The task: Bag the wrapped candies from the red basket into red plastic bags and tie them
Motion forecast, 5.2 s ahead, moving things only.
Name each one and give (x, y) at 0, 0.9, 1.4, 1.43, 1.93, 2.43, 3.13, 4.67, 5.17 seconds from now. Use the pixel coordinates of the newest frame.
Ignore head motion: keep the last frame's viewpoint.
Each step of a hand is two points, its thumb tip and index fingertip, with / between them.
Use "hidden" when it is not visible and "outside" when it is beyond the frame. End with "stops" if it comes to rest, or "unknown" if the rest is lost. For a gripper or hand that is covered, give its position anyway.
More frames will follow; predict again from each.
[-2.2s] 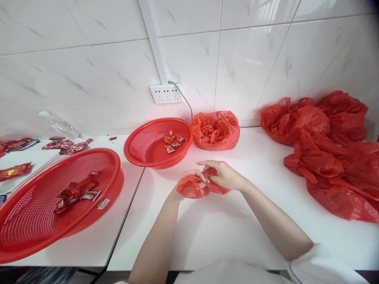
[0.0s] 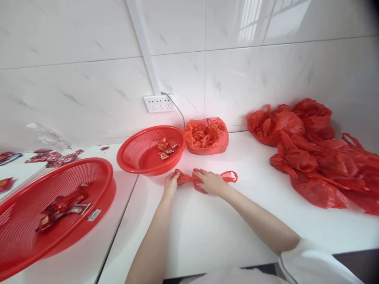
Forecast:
small knotted red plastic bag: (200, 182) (339, 161) (332, 162) stops
red plastic bag with handles: hidden hidden hidden hidden (211, 124) (200, 166) (193, 193) (197, 183) (196, 184)
red bag stuffed with spare bags: (206, 136) (206, 136) (206, 136) (206, 136) (206, 133) (212, 143) stops
left hand: (182, 171)/(181, 174) (191, 173)/(187, 175) (189, 174)/(187, 177) (189, 174)/(187, 177) (188, 172)/(186, 175) (191, 170)/(199, 171) (180, 169)/(183, 169) unknown
right hand: (197, 185)/(194, 174) (338, 147)/(337, 147) (203, 138)/(197, 135) (201, 139)/(196, 132) (212, 123)/(213, 125) (194, 185)/(199, 190) (203, 180)/(199, 182) (217, 185)/(218, 187) (214, 182)/(215, 181)

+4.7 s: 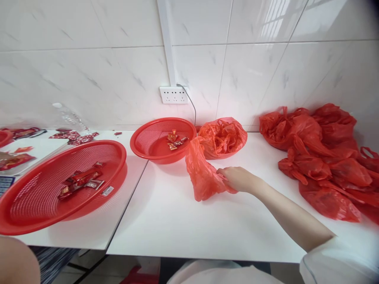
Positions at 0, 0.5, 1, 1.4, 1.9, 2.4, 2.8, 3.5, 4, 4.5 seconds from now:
red plastic bag with handles: (204, 175) (204, 175) (205, 186) (208, 188) (205, 190) (202, 179) (203, 186) (198, 185) (198, 178) (198, 178)
small red basket: (163, 140) (163, 140) (163, 140) (163, 140) (163, 140) (163, 140) (163, 140) (163, 140) (162, 136) (163, 126)
right hand: (224, 179)/(224, 182) (221, 176)/(222, 176) (212, 173)/(215, 178) (236, 191)/(237, 192) (209, 179)/(207, 181) (215, 176)/(213, 179) (216, 190)/(213, 178) (206, 186)/(201, 174) (192, 165)/(188, 165) (211, 151)/(211, 152)

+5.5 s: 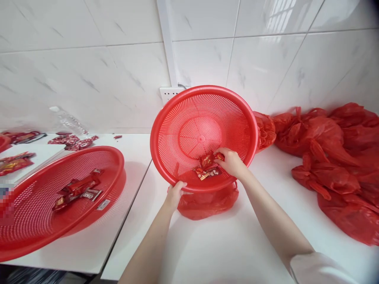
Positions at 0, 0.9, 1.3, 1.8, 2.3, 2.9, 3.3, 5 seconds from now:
small red basket: (204, 138) (170, 129) (172, 129) (202, 138) (184, 134) (176, 133) (164, 132) (161, 129)
handful of small wrapped candies: (218, 158) (205, 188) (208, 189) hidden hidden (212, 189) stops
bunch of dark red and gold wrapped candies: (205, 173) (205, 173) (205, 173) (202, 173) (193, 170) (197, 174) (210, 168) (283, 139)
left hand: (187, 183)/(188, 177) (174, 176)/(171, 165) (176, 177)/(173, 167) (189, 183)/(190, 177) (181, 179)/(184, 171) (177, 176)/(181, 172) (171, 174)/(173, 171) (170, 174)/(171, 171)
right hand: (218, 160)/(214, 156) (205, 183)/(203, 184) (204, 182)/(204, 185) (199, 182)/(196, 165) (197, 187)/(190, 170) (200, 176)/(194, 176) (208, 169)/(207, 171) (297, 123)/(268, 123)

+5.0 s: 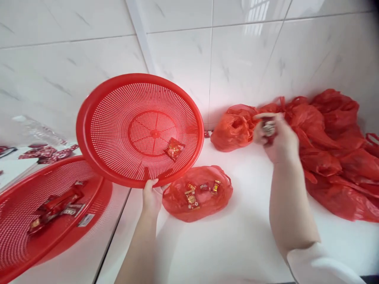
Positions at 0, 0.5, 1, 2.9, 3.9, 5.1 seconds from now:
small red basket: (142, 131) (152, 132) (194, 135) hidden (188, 102) (143, 148)
large red basket: (50, 215) (50, 215) (50, 215) (50, 215) (50, 215) outside
bunch of dark red and gold wrapped candies: (268, 129) (201, 201) stops
square red candy packet: (174, 149) (174, 149) (201, 158) (188, 184) (204, 185) (204, 185)
left hand: (159, 178)/(159, 174) (162, 179)/(164, 174) (191, 190)/(189, 182) unknown
right hand: (280, 112)/(253, 115) (209, 152)/(200, 137) (199, 162)/(203, 148) (187, 173)/(189, 177) (221, 136)/(218, 137) (101, 237)/(111, 251)

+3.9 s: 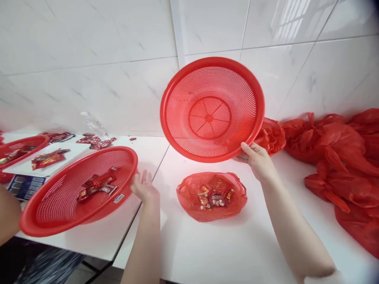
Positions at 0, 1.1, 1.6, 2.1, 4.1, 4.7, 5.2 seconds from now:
red plastic bag with handles: (211, 196) (211, 196) (211, 196) (212, 205) (231, 188) (227, 183) (244, 189)
small red basket: (212, 110) (170, 146) stops
large red basket: (82, 190) (66, 217) (76, 207) (87, 193) stops
left hand: (139, 173)/(138, 171) (165, 165)/(171, 163) (172, 173)/(173, 170) (187, 195)/(181, 197) (195, 173)/(196, 156) (187, 152)/(186, 157) (218, 172)/(218, 158)
right hand: (241, 143)/(238, 145) (142, 205)/(146, 218) (118, 196)/(122, 201) (191, 184)/(191, 171) (248, 273)/(231, 269) (242, 144)/(237, 150) (219, 173)/(216, 171)

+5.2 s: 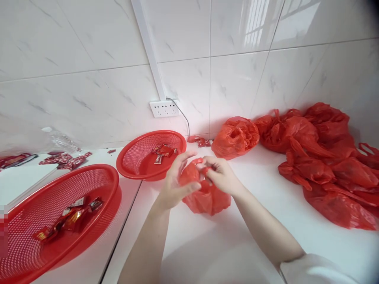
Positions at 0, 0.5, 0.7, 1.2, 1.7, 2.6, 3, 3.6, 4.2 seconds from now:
red plastic bag with handles: (206, 192) (201, 182) (197, 179) (201, 170) (206, 173) (200, 188) (196, 200) (194, 188) (196, 180)
left hand: (196, 177)/(195, 163) (184, 157)/(188, 157) (181, 155)/(185, 154) (203, 171)/(198, 161) (203, 163)/(205, 159) (199, 182)/(198, 167) (205, 178)/(205, 184) (192, 163)/(198, 160) (196, 175)/(200, 166)
right hand: (199, 176)/(196, 175) (231, 151)/(228, 141) (221, 181)/(210, 164) (212, 156)/(208, 158) (210, 158)/(205, 159) (200, 177)/(200, 179) (205, 186)/(200, 176) (211, 165)/(216, 174) (205, 173)/(202, 159)

